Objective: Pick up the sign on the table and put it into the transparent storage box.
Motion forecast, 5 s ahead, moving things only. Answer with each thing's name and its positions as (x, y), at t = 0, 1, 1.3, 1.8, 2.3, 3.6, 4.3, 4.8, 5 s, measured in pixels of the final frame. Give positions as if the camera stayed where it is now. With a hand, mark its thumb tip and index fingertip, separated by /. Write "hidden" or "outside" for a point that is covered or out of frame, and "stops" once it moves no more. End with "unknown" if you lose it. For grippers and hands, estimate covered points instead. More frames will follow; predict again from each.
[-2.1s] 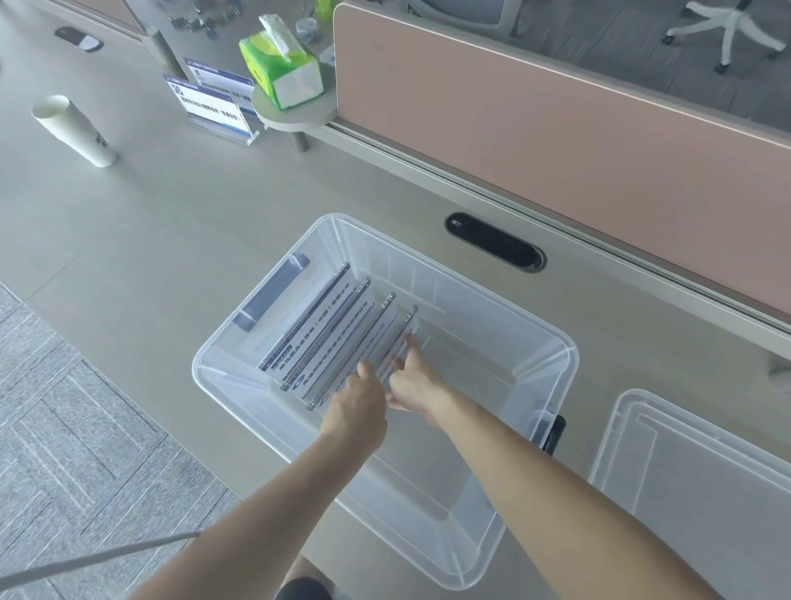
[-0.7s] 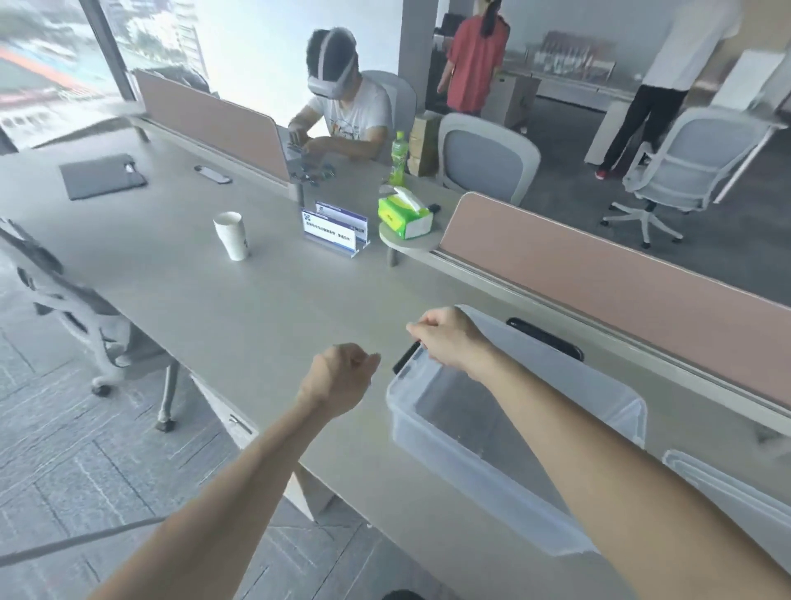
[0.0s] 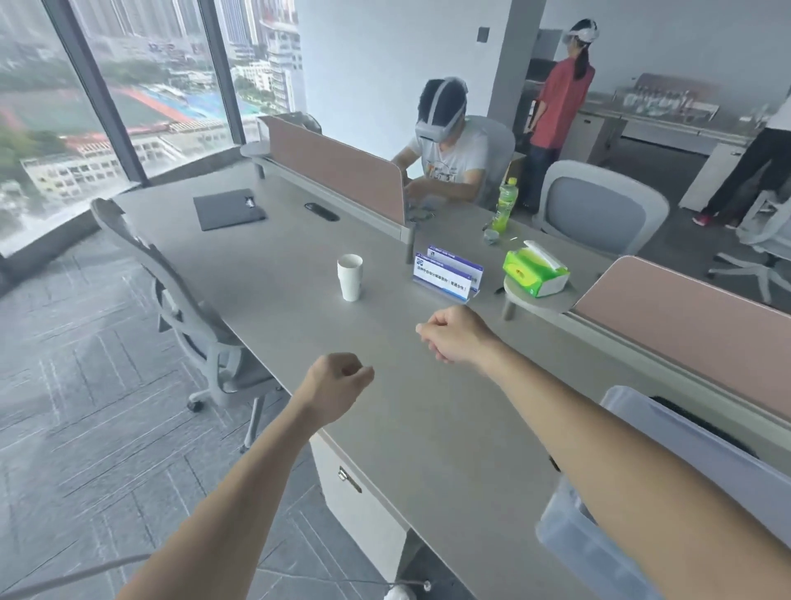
acrylic sign with blue and white card: (442, 280) (442, 280) (442, 280) (442, 280) (439, 278) (463, 274) (494, 329) (651, 486) (762, 563)
left hand: (365, 373)/(353, 389) (372, 269)/(374, 274) (409, 269)/(412, 272) (420, 250)/(419, 260) (431, 253)/(419, 266) (475, 232)/(453, 229) (510, 279)/(505, 280) (729, 437)/(672, 398) outside/(746, 440)
right hand: (421, 328)/(425, 341) (430, 278)/(426, 287) (450, 281)/(447, 288) (466, 272)/(465, 277) (454, 279)/(464, 276) (463, 275)/(472, 281) (491, 333)/(491, 344) (677, 490)/(679, 506) outside

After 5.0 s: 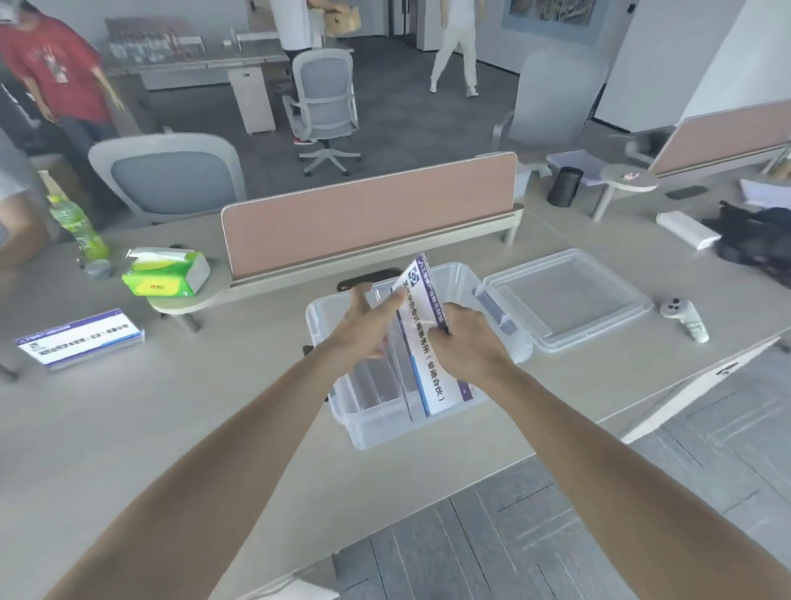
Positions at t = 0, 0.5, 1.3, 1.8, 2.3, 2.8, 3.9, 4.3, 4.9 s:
acrylic sign with blue and white card: (428, 340) (449, 298) (430, 340) (431, 346) (429, 349) (428, 349) (428, 349) (419, 352) (419, 352)
left hand: (403, 286)/(375, 283) (387, 294)/(396, 303) (407, 335)/(399, 322) (407, 300)/(400, 296) (409, 301)/(410, 316) (404, 306)/(410, 314) (406, 303)/(408, 307) (406, 294)/(412, 300) (284, 362)/(289, 379)
right hand: (442, 327)/(446, 336) (462, 288)/(466, 292) (436, 335)/(434, 339) (441, 350)/(444, 347) (425, 343)/(439, 350) (424, 340)/(440, 347) (424, 336)/(442, 343) (421, 332)/(437, 347) (337, 318)/(355, 335)

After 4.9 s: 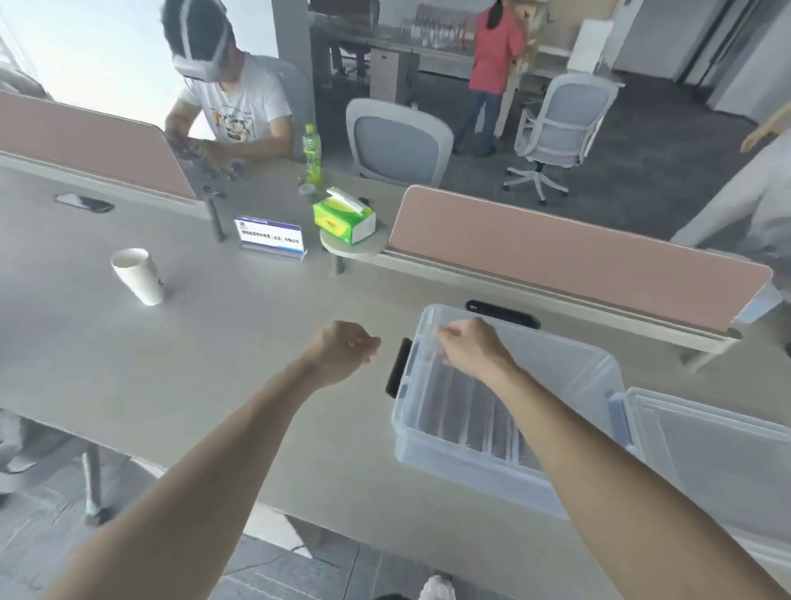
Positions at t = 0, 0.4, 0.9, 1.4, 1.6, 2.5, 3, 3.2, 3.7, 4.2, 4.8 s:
acrylic sign with blue and white card: (271, 236) (271, 236) (271, 236) (271, 236) (271, 236) (262, 236) (228, 222) (214, 216) (218, 213) (281, 231) (455, 327)
left hand: (375, 340)/(369, 357) (240, 319)/(210, 340) (182, 257)/(168, 279) (184, 238)/(191, 243) (196, 227)/(200, 231) (244, 216)/(235, 220) (204, 191)/(206, 221) (195, 183)/(189, 208) (190, 174)/(199, 187) (268, 186)/(274, 193) (481, 284)/(457, 271)
right hand: (441, 330)/(449, 356) (305, 311)/(316, 330) (274, 250)/(276, 259) (254, 229)/(256, 238) (253, 222)/(251, 230) (279, 226)/(279, 226) (245, 213)/(243, 210) (222, 212)/(225, 211) (215, 225)/(220, 223) (283, 252)/(289, 253) (455, 326)/(460, 334)

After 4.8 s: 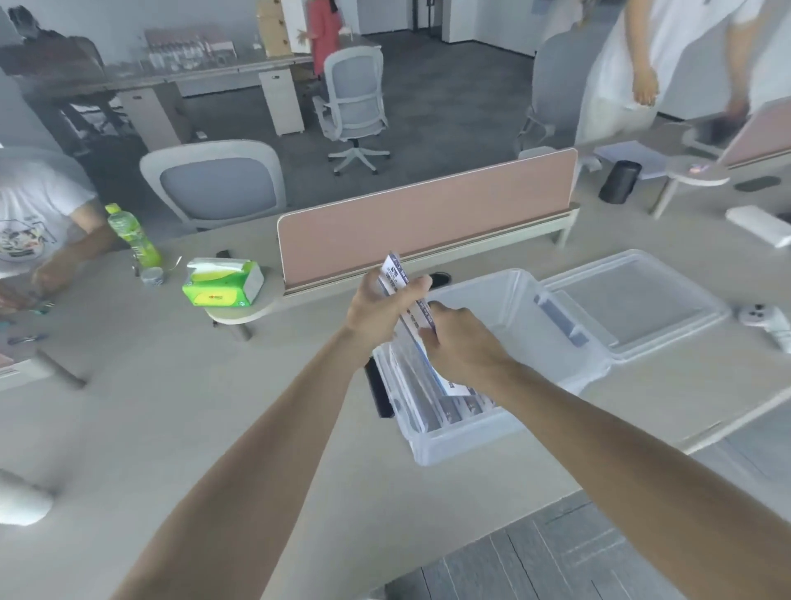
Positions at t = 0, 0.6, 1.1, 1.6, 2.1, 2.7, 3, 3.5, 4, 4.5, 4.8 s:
acrylic sign with blue and white card: (421, 325) (525, 309) (556, 293) (522, 316) (516, 344) stops
left hand: (430, 277)/(401, 278) (533, 255)/(494, 247) (536, 260)/(503, 263) (462, 313)/(466, 304) (467, 313)/(466, 322) (459, 315)/(460, 328) (458, 316)/(460, 333) (470, 309)/(470, 319) (489, 296)/(485, 300) (562, 270)/(556, 285) (627, 269)/(626, 281)
right hand: (426, 324)/(435, 329) (518, 292)/(534, 301) (571, 282)/(562, 292) (535, 308)/(529, 311) (520, 342)/(521, 340) (511, 346)/(514, 344) (510, 347)/(514, 346) (515, 351)/(516, 348) (508, 313)/(516, 332) (595, 257)/(598, 283) (689, 254)/(687, 278)

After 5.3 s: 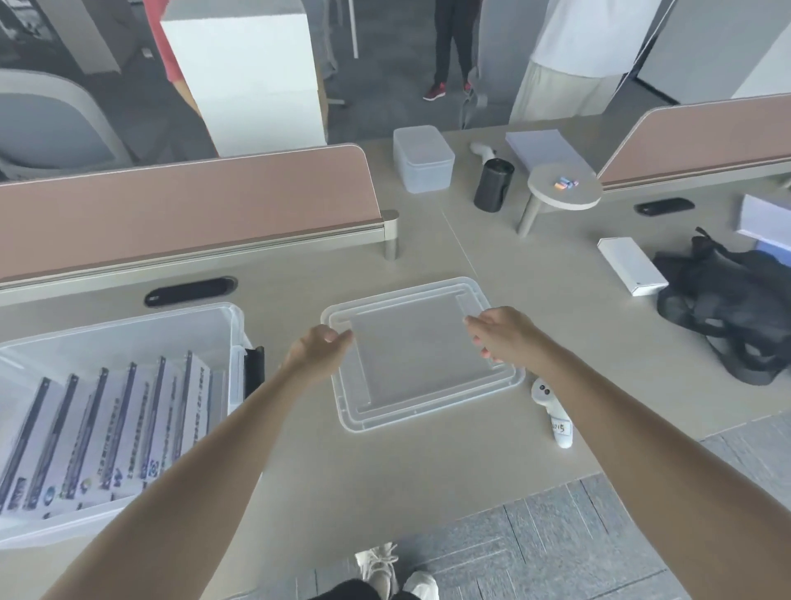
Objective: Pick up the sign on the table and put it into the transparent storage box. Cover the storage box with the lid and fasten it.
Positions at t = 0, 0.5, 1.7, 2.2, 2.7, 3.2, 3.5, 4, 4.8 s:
transparent plastic box lid: (420, 353) (418, 351) (404, 320) (408, 385) (409, 365) (334, 355) (208, 399) (109, 394) (145, 400)
left hand: (348, 331)/(340, 352) (328, 325)/(326, 333) (314, 253)/(306, 276) (276, 311)/(273, 333) (276, 375)/(272, 375) (167, 455)/(180, 433) outside outside outside
right hand: (468, 318)/(480, 342) (453, 281)/(470, 285) (466, 225)/(481, 236) (510, 294)/(517, 318) (551, 347)/(548, 356) (497, 356)/(492, 393) (373, 356)/(386, 412) (218, 364)/(252, 389) (223, 387)/(265, 396)

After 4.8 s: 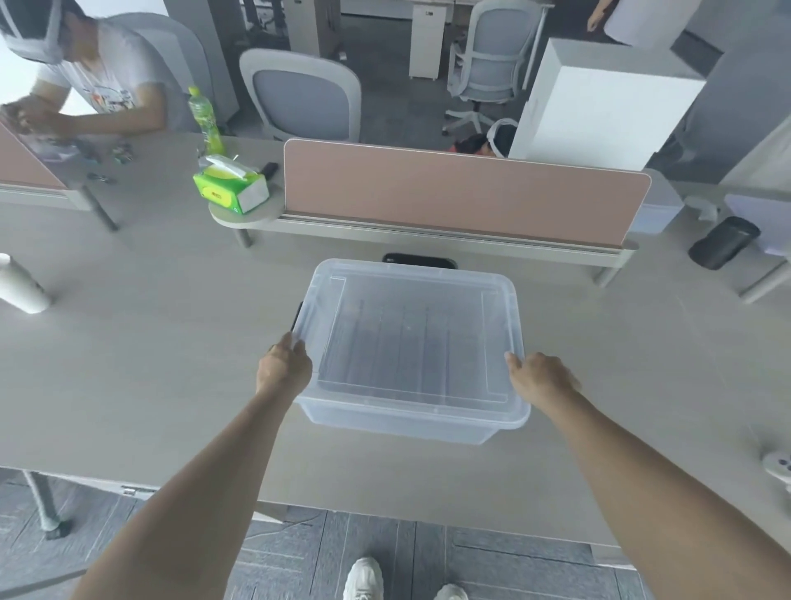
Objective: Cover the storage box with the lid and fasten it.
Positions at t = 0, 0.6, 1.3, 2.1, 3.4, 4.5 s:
left hand: (295, 343)/(294, 339) (314, 324)/(309, 304) (312, 310)/(299, 335) (309, 308)/(295, 320) (332, 298)/(303, 300) (392, 326)/(382, 296)
right hand: (513, 351)/(532, 371) (508, 344)/(512, 316) (515, 330)/(541, 341) (508, 322)/(527, 336) (506, 326)/(522, 306) (433, 339)/(458, 305)

